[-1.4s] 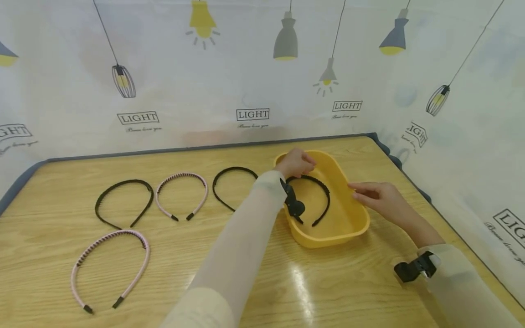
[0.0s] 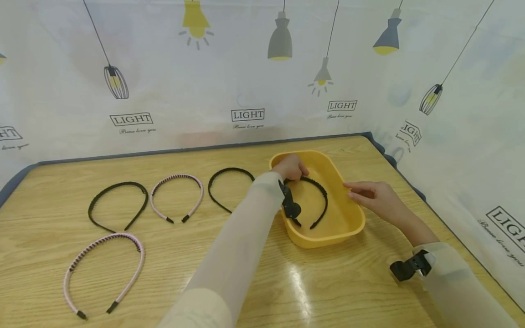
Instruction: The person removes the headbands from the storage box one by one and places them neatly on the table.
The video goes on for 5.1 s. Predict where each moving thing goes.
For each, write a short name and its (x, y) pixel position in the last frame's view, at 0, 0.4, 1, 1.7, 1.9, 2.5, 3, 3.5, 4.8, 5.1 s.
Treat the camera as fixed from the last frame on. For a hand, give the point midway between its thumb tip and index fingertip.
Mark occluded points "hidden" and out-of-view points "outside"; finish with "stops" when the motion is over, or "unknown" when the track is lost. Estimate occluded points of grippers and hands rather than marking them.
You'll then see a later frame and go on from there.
black toothed headband: (304, 201) (305, 201) (305, 200) (306, 190) (306, 187) (293, 180) (275, 181) (250, 188) (205, 217) (199, 224)
left hand: (302, 174) (300, 176) (302, 174) (301, 164) (300, 161) (288, 152) (271, 152) (248, 157) (206, 183) (200, 190)

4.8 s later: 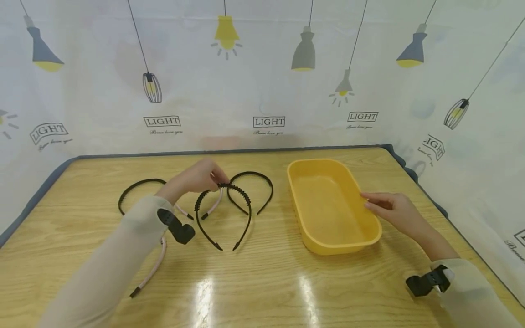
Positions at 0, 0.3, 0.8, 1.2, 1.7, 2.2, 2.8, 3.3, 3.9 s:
black toothed headband: (223, 216) (217, 222) (207, 234) (202, 245) (200, 255) stops
left hand: (225, 184) (220, 190) (211, 201) (207, 209) (205, 218) stops

